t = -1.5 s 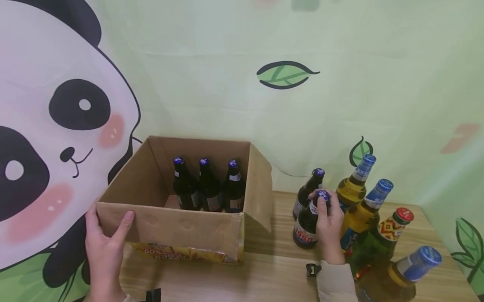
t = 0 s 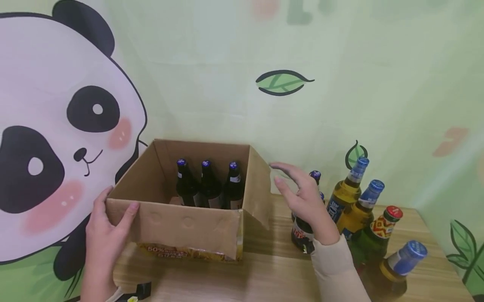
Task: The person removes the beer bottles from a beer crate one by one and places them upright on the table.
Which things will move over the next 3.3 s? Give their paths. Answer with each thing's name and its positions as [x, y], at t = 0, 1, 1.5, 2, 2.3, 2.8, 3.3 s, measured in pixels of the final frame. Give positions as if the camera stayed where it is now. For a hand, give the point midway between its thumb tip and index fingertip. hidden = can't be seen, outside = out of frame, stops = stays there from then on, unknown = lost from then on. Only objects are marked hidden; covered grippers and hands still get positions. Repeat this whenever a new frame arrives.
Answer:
right hand: [268, 170] [231, 172] [225, 171] [226, 174] [224, 173] [221, 172] [219, 167]

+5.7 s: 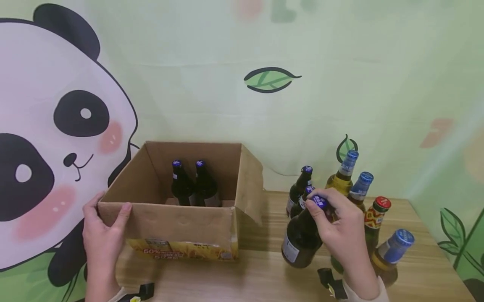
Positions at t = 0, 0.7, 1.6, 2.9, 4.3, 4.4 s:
dark beer bottle with blue cap: hidden [300, 246] [297, 239] [298, 239] [285, 236] [285, 236]
right hand: [301, 197] [300, 209] [296, 209] [296, 211] [304, 200] [304, 199]

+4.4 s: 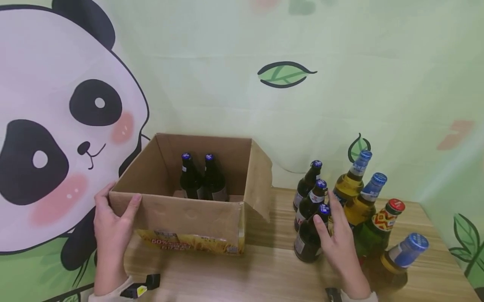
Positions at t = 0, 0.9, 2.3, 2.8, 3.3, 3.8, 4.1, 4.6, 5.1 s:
dark beer bottle with blue cap: [214, 180] [214, 180] [213, 180] [212, 184] [212, 183] [210, 179] [206, 175] [209, 162] [207, 131]
right hand: [313, 198] [240, 166] [207, 161] [206, 172] [205, 171] [201, 161] [198, 152] [197, 136] [206, 90]

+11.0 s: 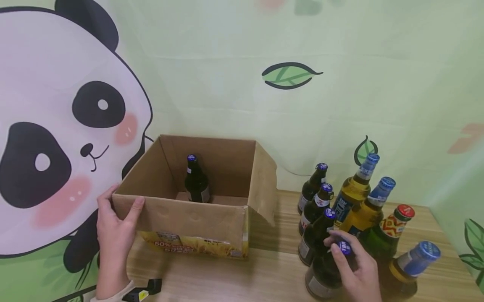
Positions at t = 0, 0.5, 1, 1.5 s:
right hand: [321, 231] [324, 228] [307, 201] [220, 144]

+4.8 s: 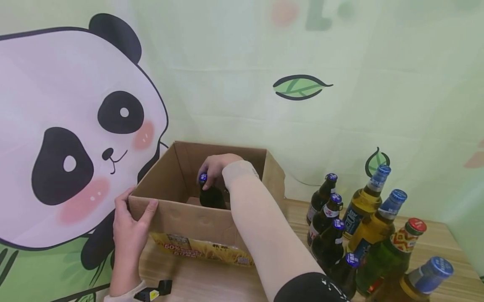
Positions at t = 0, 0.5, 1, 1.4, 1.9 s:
dark beer bottle with blue cap: [211, 193] [204, 190] [193, 176] [198, 168] [202, 137]
right hand: [201, 183] [196, 178] [185, 152] [186, 138] [198, 93]

